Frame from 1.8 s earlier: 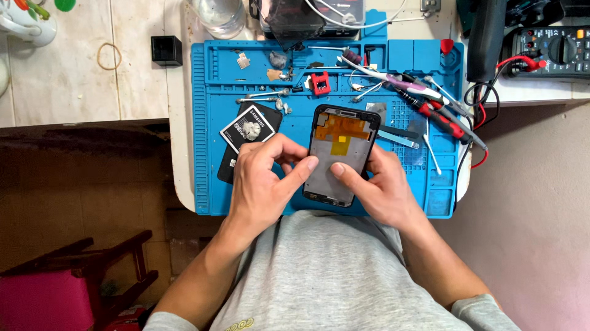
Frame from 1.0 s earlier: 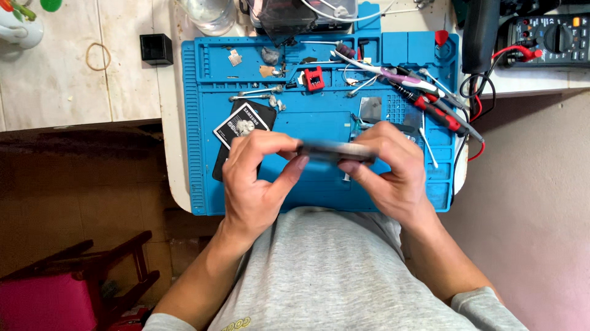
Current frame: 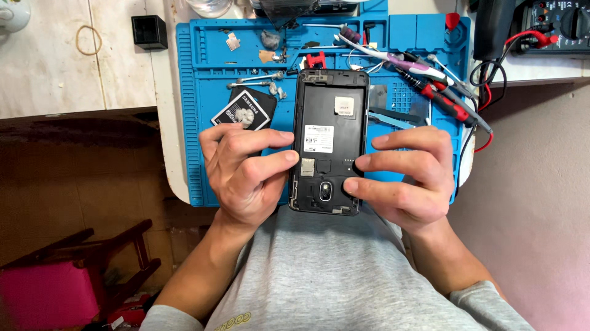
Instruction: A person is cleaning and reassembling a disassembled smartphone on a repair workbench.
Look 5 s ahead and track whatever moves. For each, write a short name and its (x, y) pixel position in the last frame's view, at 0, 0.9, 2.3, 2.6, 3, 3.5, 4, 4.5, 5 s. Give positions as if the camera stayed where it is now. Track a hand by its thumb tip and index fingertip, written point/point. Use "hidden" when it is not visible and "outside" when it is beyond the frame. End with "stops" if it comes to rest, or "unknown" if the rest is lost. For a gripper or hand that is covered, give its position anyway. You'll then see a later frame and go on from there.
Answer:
black disassembled smartphone with orange flex cable: (329, 143) (333, 124) (327, 165) (320, 171) (321, 179) (326, 185) stops
left hand: (285, 146)/(297, 157) (298, 150)/(311, 151) (292, 147)/(286, 117) (298, 143)/(292, 117) (302, 152)/(294, 132) (312, 161)/(306, 139) stops
right hand: (358, 178)/(349, 187) (354, 152)/(357, 166) (345, 148)/(349, 152) (332, 154)/(336, 157) (327, 152)/(329, 160) (344, 142)/(344, 146) (353, 138)/(346, 142) (348, 128)/(349, 135) (355, 123)/(351, 134)

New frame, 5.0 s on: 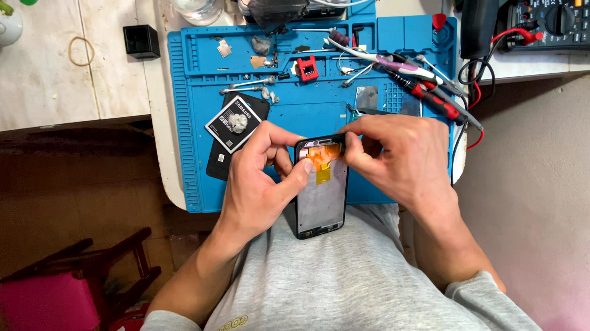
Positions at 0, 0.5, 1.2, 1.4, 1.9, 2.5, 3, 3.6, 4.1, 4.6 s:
left hand: (306, 163)/(300, 142) (311, 165)/(301, 147) (314, 164)/(304, 147) (312, 162)/(303, 147) (305, 157)/(296, 143) (312, 160)/(300, 148) (312, 162)/(300, 152) (312, 162)/(302, 152) (313, 162)/(303, 156) (305, 156)/(303, 151)
right hand: (346, 125)/(343, 136) (352, 121)/(356, 133) (334, 127)/(362, 142) (326, 129)/(359, 144) (376, 110)/(372, 118) (306, 138)/(316, 130) (318, 119)/(317, 130) (348, 84)/(350, 108) (311, 140)/(316, 146) (308, 141)/(310, 146)

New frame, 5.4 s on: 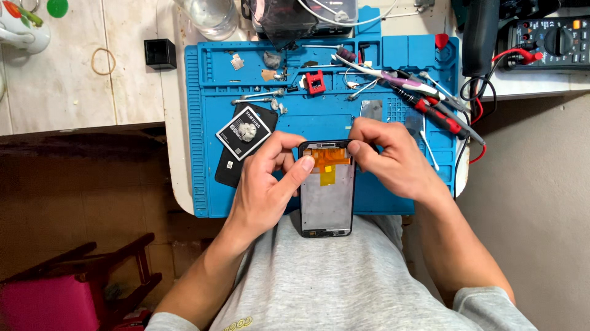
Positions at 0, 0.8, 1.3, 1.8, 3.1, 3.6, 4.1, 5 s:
black disassembled smartphone with orange flex cable: (326, 188) (328, 192) (328, 193) (327, 192) (324, 142) (322, 129) (326, 121) (325, 141)
left hand: (307, 160)/(308, 149) (309, 166)/(308, 154) (308, 187)/(302, 177) (309, 186)/(301, 180) (304, 167)/(296, 160) (299, 165)/(293, 176) (308, 170)/(289, 188) (301, 173)/(291, 187)
right hand: (347, 140)/(355, 161) (346, 151)/(369, 169) (346, 166)/(361, 189) (348, 171)/(362, 188) (341, 170)/(360, 183) (336, 182)/(340, 186) (339, 169)/(358, 181) (344, 170)/(352, 186)

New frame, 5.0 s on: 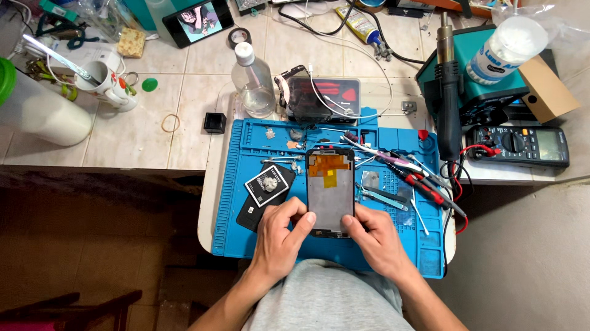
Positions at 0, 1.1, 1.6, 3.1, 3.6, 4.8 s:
black disassembled smartphone with orange flex cable: (331, 193) (330, 212) (333, 214) (333, 234) stops
left hand: (312, 214)/(301, 227) (309, 212)/(305, 221) (312, 215)/(302, 223) (316, 203)/(320, 211) (318, 204)/(316, 213) (324, 198)/(320, 208)
right hand: (345, 217)/(352, 234) (347, 220)/(338, 223) (347, 222)/(340, 227) (345, 212)/(352, 230) stops

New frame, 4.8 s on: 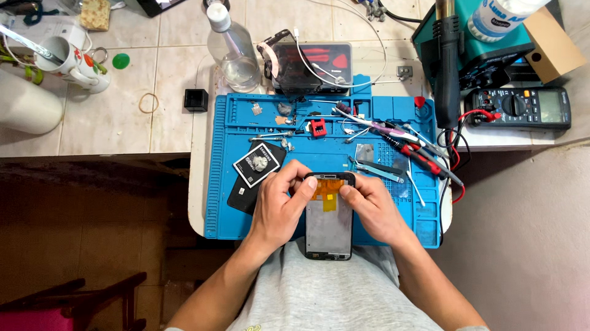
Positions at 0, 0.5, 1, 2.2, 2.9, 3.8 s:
black disassembled smartphone with orange flex cable: (329, 216) (331, 214) (334, 216) (325, 219) (327, 214) (330, 200)
left hand: (316, 178)/(312, 189) (318, 175)/(320, 185) (322, 176)/(318, 192) (317, 178)/(316, 186) (317, 178)/(321, 180) (321, 181)/(329, 186)
right hand: (344, 186)/(348, 207) (345, 186)/(350, 206) (346, 179)/(347, 200) (338, 181)/(342, 206) (341, 176)/(335, 178) (357, 166)/(347, 164)

